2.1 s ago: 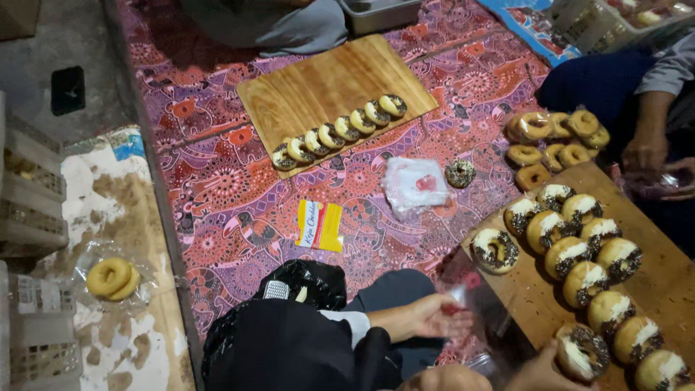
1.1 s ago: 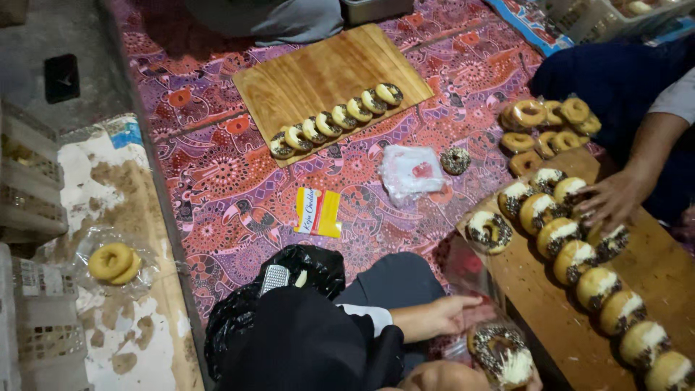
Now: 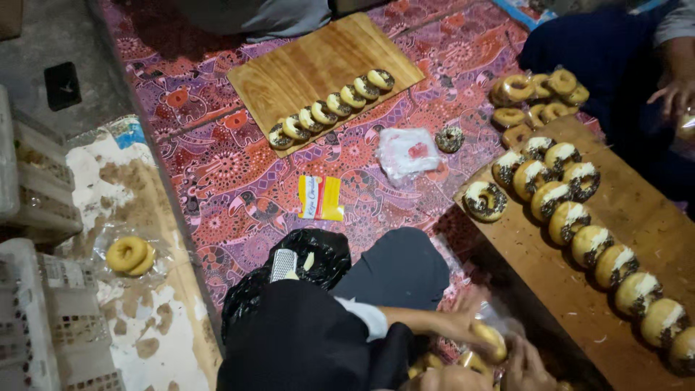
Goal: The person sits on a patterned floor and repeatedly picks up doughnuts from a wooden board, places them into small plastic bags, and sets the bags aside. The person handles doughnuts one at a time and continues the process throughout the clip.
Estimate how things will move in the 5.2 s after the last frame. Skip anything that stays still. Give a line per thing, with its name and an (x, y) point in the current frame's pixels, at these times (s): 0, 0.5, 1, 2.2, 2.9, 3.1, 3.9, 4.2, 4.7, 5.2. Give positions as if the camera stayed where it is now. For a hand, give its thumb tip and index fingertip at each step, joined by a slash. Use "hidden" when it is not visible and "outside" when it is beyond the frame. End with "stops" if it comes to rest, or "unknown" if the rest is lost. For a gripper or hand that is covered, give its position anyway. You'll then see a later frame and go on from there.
sprinkled doughnut: (486, 342) (472, 356) (458, 370) (413, 270) (475, 324) outside outside stops
small clear plastic bag: (491, 331) (481, 333) (458, 368) (411, 272) (475, 324) outside outside stops
left hand: (496, 319)/(503, 322) (487, 367)/(489, 372) (487, 360)/(508, 373) (398, 274)/(396, 271) (446, 316)/(448, 306) (461, 304)/(464, 295) (488, 283)/(490, 280) (491, 283)/(490, 281) (508, 323)/(514, 335) (484, 317)/(494, 323)
right hand: (519, 340)/(515, 334) (504, 356)/(506, 349) (494, 357)/(497, 346) (430, 291)/(425, 292) (484, 333)/(499, 324) outside outside outside/(498, 384) (540, 390)/(553, 379) (505, 338)/(529, 332)

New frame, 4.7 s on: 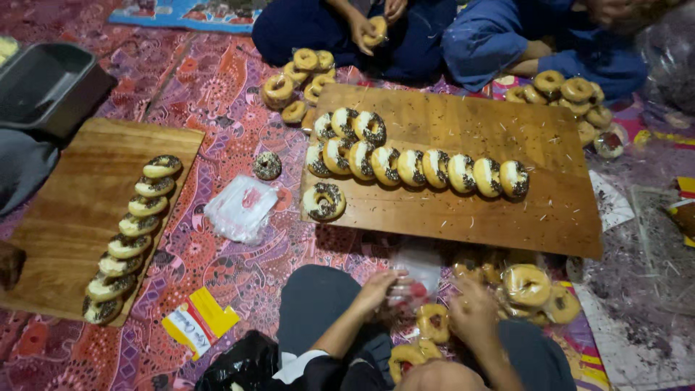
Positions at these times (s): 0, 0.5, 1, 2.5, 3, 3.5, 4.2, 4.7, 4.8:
sprinkled doughnut: (324, 202) (324, 202) (324, 202) (324, 202) (365, 229) (394, 270) (409, 297) (423, 332) (411, 335)
small clear plastic bag: (408, 291) (397, 301) (386, 313) (273, 286) (308, 243) (376, 258) (411, 297) (422, 330) (411, 334)
left hand: (394, 273)/(404, 276) (373, 291)/(384, 285) (376, 306)/(371, 294) (254, 288)/(269, 282) (297, 247)/(307, 237) (363, 267)/(368, 258) (401, 289)/(408, 283) (413, 332)/(414, 307) (401, 308)/(408, 305)
right hand: (443, 303)/(443, 286) (394, 295)/(404, 273) (397, 309)/(390, 303) (363, 220)/(377, 176) (348, 243)/(408, 217) (383, 294)/(456, 260) (425, 304)/(431, 288) (439, 305)/(435, 307) (438, 312)/(433, 304)

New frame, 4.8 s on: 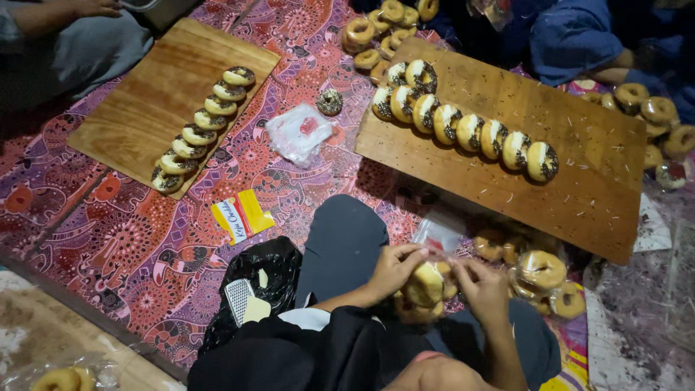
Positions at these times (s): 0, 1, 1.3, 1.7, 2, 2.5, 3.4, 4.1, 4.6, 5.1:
sprinkled doughnut: (426, 282) (416, 312) (424, 317) (417, 311) (388, 290) (337, 240) hidden hidden hidden hidden
sprinkled doughnut: (542, 162) (542, 162) (542, 162) (542, 162) (542, 162) (542, 162) (542, 162) (542, 162) (566, 205) (542, 230)
small clear plastic bag: (428, 277) (422, 305) (427, 311) (422, 311) (395, 289) (343, 242) hidden hidden hidden hidden
small clear plastic bag: hidden hidden hidden hidden hidden hidden (428, 260) (435, 247) (395, 246) (435, 224)
left hand: (426, 254)/(432, 254) (429, 281)/(436, 285) (429, 300)/(433, 294) (427, 267)/(453, 276) (390, 244)/(402, 247) (328, 250)/(325, 252) (422, 270)/(431, 238) (419, 231)/(419, 233) (387, 233)/(396, 236) (418, 211)/(436, 214)
right hand: (460, 263)/(458, 256) (435, 289)/(438, 278) (448, 290)/(451, 280) (416, 305)/(414, 288) (424, 258)/(414, 252) (364, 246)/(367, 247) (440, 252)/(445, 244) (467, 261)/(472, 243) (548, 209)/(611, 205) (512, 239)/(594, 251)

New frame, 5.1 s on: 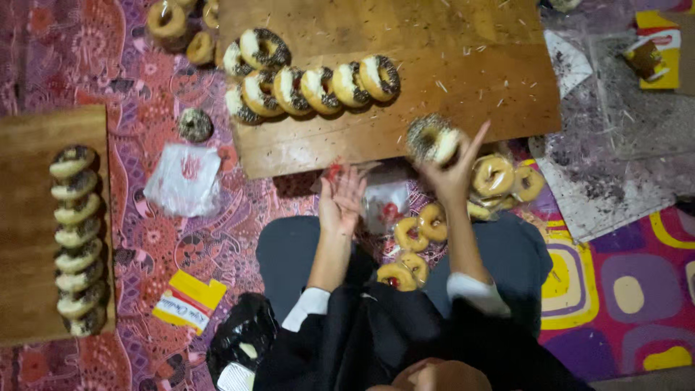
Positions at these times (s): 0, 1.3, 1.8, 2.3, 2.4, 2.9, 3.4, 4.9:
sprinkled doughnut: (434, 140) (385, 283) (354, 288) (278, 262) (283, 263) hidden hidden hidden
sprinkled doughnut: (379, 78) (379, 78) (379, 78) (379, 78) (379, 78) (379, 78) (379, 78) (346, 215)
small clear plastic bag: (343, 180) (386, 274) (353, 280) (279, 264) (283, 266) hidden hidden hidden
small clear plastic bag: hidden hidden hidden hidden hidden (362, 214) (354, 197) (336, 210)
left hand: (318, 179)/(338, 168) (369, 264)/(374, 259) (331, 253)/(346, 246) (266, 291)/(264, 291) (270, 289)/(270, 288) (359, 223)/(354, 199) (337, 197)/(337, 193) (331, 206)/(329, 198)
right hand: (415, 161)/(490, 127) (411, 222)/(405, 213) (363, 258)/(357, 249) (304, 257)/(306, 258) (305, 259)/(309, 258) (365, 211)/(367, 201) (354, 223)/(351, 208) (350, 239)/(398, 179)

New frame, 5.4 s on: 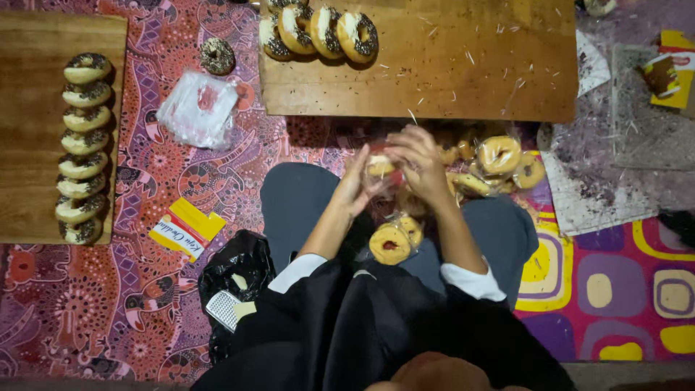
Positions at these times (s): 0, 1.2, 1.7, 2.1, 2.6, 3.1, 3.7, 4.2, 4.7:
sprinkled doughnut: (381, 168) (393, 226) (297, 185) (365, 199) (389, 194) (389, 194) (389, 194) (389, 194) hidden
sprinkled doughnut: (357, 37) (357, 37) (357, 37) (357, 37) (357, 37) (357, 37) (357, 37) (383, 128) (386, 149)
small clear plastic bag: (383, 171) (393, 225) (299, 188) (365, 201) (389, 194) (389, 194) (389, 194) (389, 194) hidden
small clear plastic bag: hidden hidden hidden hidden (385, 176) (311, 157) (316, 149) (350, 129) (375, 141)
left hand: (366, 160)/(366, 153) (328, 180)/(330, 172) (290, 200)/(286, 204) (340, 206)/(325, 188) (378, 184)/(378, 155) (294, 146)/(309, 142) (293, 145)/(312, 136) (326, 126)/(346, 114) (371, 141)/(378, 137)
right hand: (398, 164)/(405, 142) (397, 217)/(393, 204) (327, 181)/(327, 180) (365, 208)/(371, 191) (390, 172)/(395, 167) (358, 96)/(387, 66) (407, 101)/(466, 66) (384, 158)/(446, 104) (381, 171)/(441, 111)

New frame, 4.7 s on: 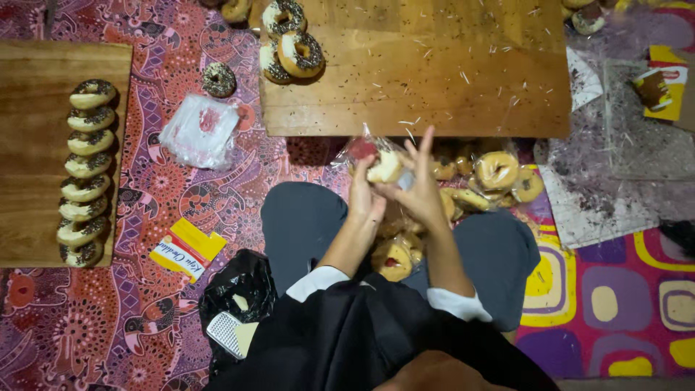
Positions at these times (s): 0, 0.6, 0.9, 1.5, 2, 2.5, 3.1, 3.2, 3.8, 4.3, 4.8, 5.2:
sprinkled doughnut: (382, 165) (396, 222) (385, 242) (348, 209) (328, 228) (379, 233) stops
small clear plastic bag: (371, 157) (396, 213) (386, 238) (348, 207) (329, 231) (379, 233) stops
small clear plastic bag: hidden hidden hidden hidden hidden (372, 197) (377, 191) (375, 189) (376, 186) (341, 196) (323, 184) (256, 211)
left hand: (367, 157)/(374, 153) (384, 196)/(392, 190) (386, 242)/(392, 238) (312, 204)/(315, 202) (308, 246)/(301, 236) (371, 207)/(367, 175) (371, 211)/(377, 173) (372, 209)/(376, 172) (360, 175)/(363, 168) (336, 183)/(347, 181) (304, 183)/(308, 178) (236, 205)/(249, 193)
right hand: (378, 188)/(436, 126) (410, 203)/(403, 188) (440, 223)/(434, 194) (358, 189)/(351, 190) (344, 230)/(351, 204) (373, 187)/(374, 180) (381, 182)/(385, 176) (378, 186)/(385, 182) (390, 182)/(390, 176) (331, 216)/(330, 201) (330, 239)/(323, 208) (279, 93)/(299, 54)

